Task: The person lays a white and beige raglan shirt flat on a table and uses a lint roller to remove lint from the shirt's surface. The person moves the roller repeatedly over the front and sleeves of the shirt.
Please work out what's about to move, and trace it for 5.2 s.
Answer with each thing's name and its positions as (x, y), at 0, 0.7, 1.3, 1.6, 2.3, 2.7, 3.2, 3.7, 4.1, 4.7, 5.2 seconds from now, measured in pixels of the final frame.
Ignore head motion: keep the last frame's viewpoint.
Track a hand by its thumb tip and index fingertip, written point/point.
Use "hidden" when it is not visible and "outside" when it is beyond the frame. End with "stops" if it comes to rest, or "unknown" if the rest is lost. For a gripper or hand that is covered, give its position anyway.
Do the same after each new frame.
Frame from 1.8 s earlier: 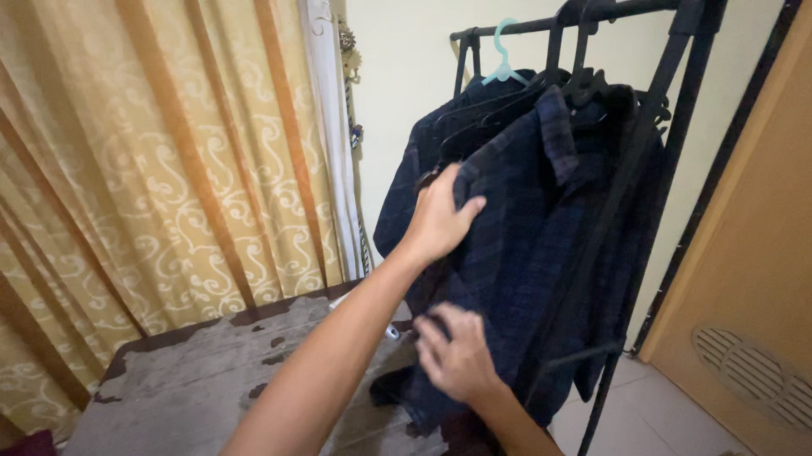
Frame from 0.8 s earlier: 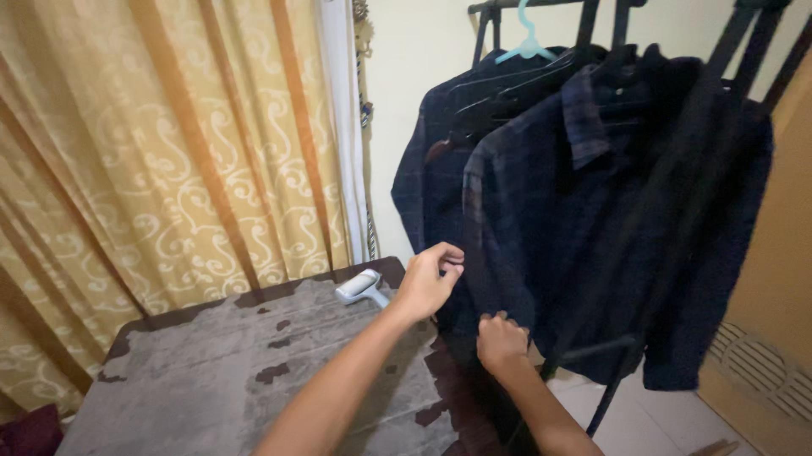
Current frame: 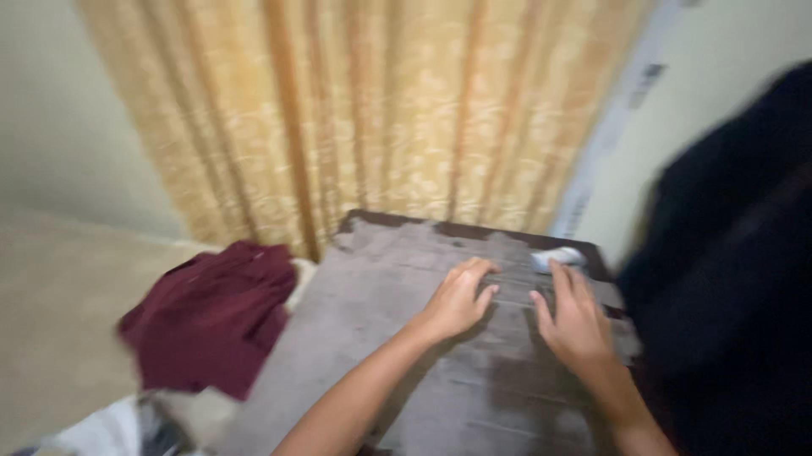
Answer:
white and beige raglan shirt: (101, 434) (101, 434) outside outside outside outside outside outside outside (309, 274) (432, 318)
left hand: (494, 288)/(495, 272) (335, 316)/(333, 300) (176, 428)/(158, 421) outside (49, 389)/(44, 406) outside outside outside (28, 114)/outside (341, 149)/(339, 128) (449, 225)/(449, 222)
right hand: (535, 295)/(555, 260) (389, 298)/(396, 269) (257, 337)/(257, 312) (206, 382)/(202, 359) outside/(109, 412) (68, 387)/(29, 340) outside outside (118, 94)/(108, 56) (434, 168)/(432, 130) (472, 284)/(499, 241)

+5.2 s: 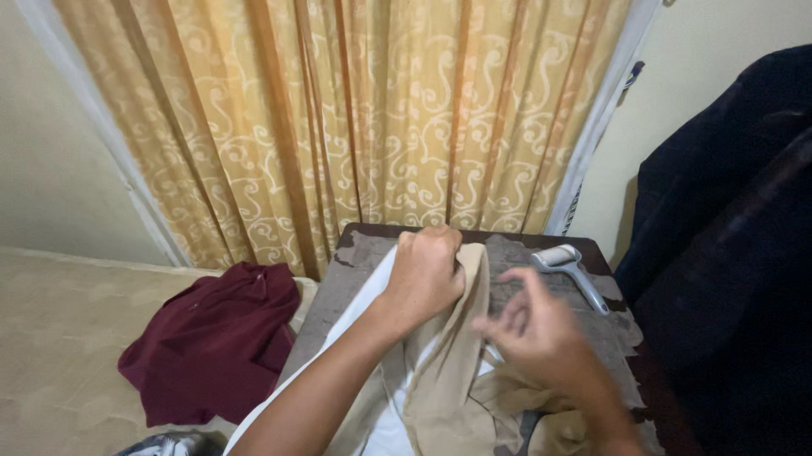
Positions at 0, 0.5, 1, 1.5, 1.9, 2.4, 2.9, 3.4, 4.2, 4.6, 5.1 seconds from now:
white and beige raglan shirt: (425, 380) (438, 377) (449, 372) (416, 378) (413, 380) (439, 379) (446, 379) (475, 374) (451, 392) (460, 400) (447, 400)
left hand: (452, 260)/(452, 256) (457, 270)/(454, 263) (466, 267)/(461, 282) (376, 285)/(389, 296) (391, 372)/(361, 335) (425, 417)/(431, 415) (403, 447)/(410, 432) outside/(429, 449) (402, 446)/(384, 403) outside/(400, 437) (395, 382)/(401, 365)
right hand: (475, 324)/(505, 277) (503, 327)/(511, 313) (530, 351)/(526, 351) (482, 323)/(482, 302) (505, 402)/(518, 369) (539, 309)/(534, 293) (493, 404)/(499, 392) (523, 333)/(511, 334) (498, 410)/(520, 408) (532, 431)/(530, 423) (525, 353)/(538, 338)

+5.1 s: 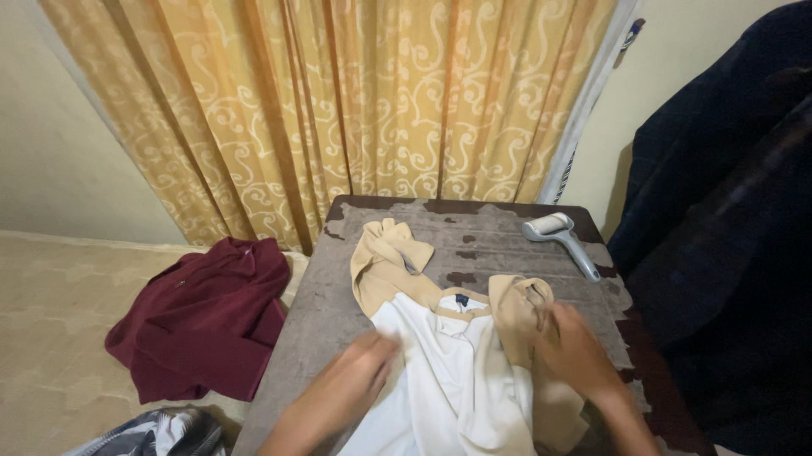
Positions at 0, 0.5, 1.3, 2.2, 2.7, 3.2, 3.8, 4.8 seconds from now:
white and beige raglan shirt: (444, 380) (464, 365) (461, 341) (438, 314) (449, 315) (436, 301) (423, 300) (425, 295)
left hand: (389, 365)/(396, 347) (433, 304)/(440, 290) (388, 278)/(412, 265) (350, 244)/(351, 226) (410, 250)/(412, 237) (380, 227)/(387, 218) (314, 196)/(309, 191) (354, 223)/(352, 210)
right hand: (525, 330)/(538, 313) (548, 316)/(548, 301) (506, 305)/(516, 282) (526, 246)/(524, 235) (501, 247)/(500, 240) (472, 238)/(470, 226) (416, 264)/(418, 242) (419, 212)/(422, 206)

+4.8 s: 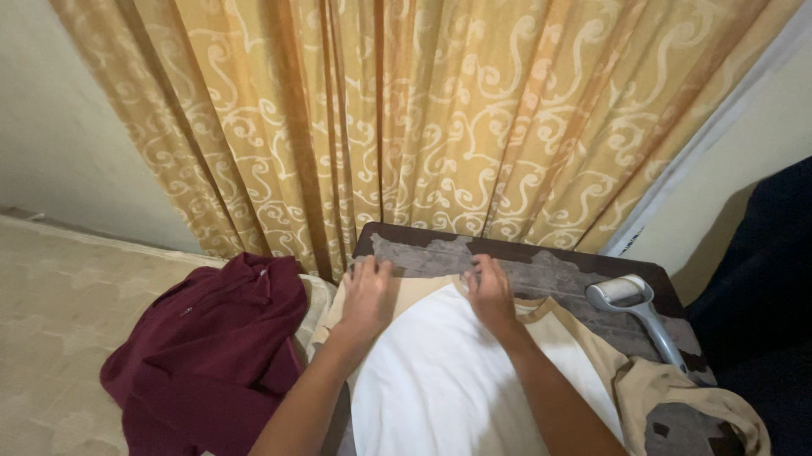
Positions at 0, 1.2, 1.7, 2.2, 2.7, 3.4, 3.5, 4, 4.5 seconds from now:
white and beige raglan shirt: (469, 386) (486, 379) (474, 391) (493, 419) (498, 421) (487, 391) (488, 392) (498, 410) (494, 444)
left hand: (391, 283)/(390, 267) (430, 286)/(438, 256) (543, 382)/(545, 356) (569, 431)/(566, 378) (532, 444)/(530, 394) (439, 335)/(443, 322) (412, 328)/(407, 308) (373, 347)/(352, 329) (351, 360)/(335, 351)
right hand: (468, 274)/(473, 267) (563, 297)/(564, 285) (591, 393)/(618, 406) (677, 412)/(686, 404) (708, 424)/(728, 410) (621, 323)/(627, 319) (619, 323)/(626, 312) (470, 371)/(485, 333) (478, 377)/(490, 341)

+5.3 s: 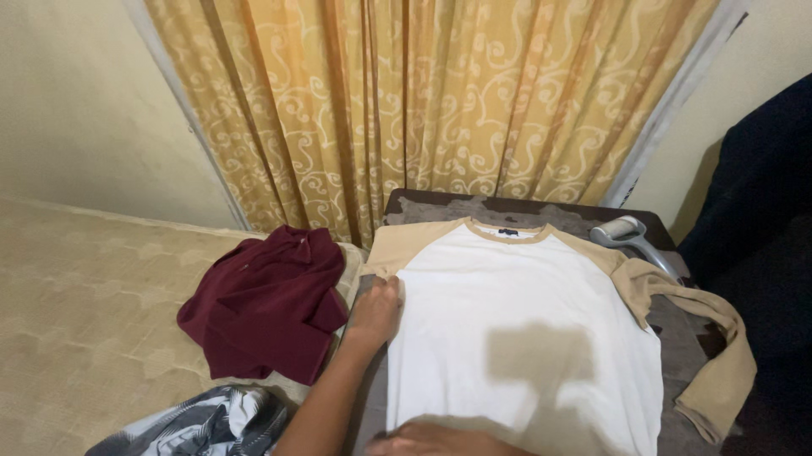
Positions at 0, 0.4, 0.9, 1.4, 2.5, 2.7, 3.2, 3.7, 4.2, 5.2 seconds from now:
white and beige raglan shirt: (520, 342) (521, 335) (512, 308) stops
lint roller: hidden hidden hidden hidden (637, 229) (629, 206) (500, 232) (479, 240) (466, 245) (469, 238)
left hand: (394, 301)/(391, 286) (398, 280)/(403, 268) (474, 273)/(464, 249) (451, 248)/(439, 226) (583, 289)/(569, 258) (567, 286)/(555, 256) (489, 267)/(477, 243) (451, 251)/(437, 229) (476, 265)/(454, 253) (454, 267)/(454, 237)
right hand: (399, 439)/(378, 433) (424, 393)/(408, 384) (491, 283)/(497, 258) (560, 267)/(574, 246) (656, 251)/(670, 244) (640, 238)/(651, 232) (508, 263)/(515, 262) (478, 269)/(491, 267) (480, 273)/(470, 271) (492, 282)/(500, 261)

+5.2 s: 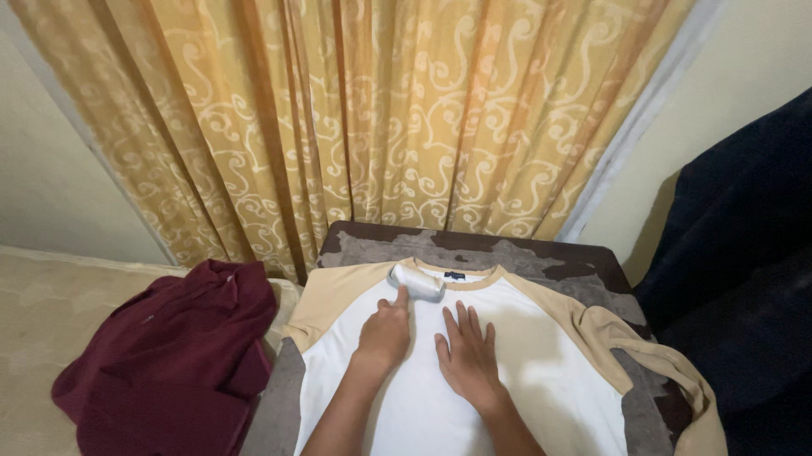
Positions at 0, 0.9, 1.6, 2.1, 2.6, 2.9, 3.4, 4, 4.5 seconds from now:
lint roller: (414, 286) (393, 307) (404, 296) (410, 290) (410, 286) (383, 308) (414, 282) (391, 298) (405, 272)
left hand: (396, 321)/(397, 285) (372, 322)/(369, 300) (384, 316)/(385, 298) (385, 308)/(388, 293) (384, 305)/(388, 291) (354, 320)/(360, 309) (392, 307)/(393, 291) (381, 315)/(375, 302) (380, 314)/(384, 279)
right hand: (439, 337)/(449, 311) (437, 338)/(451, 310) (423, 345)/(452, 309) stops

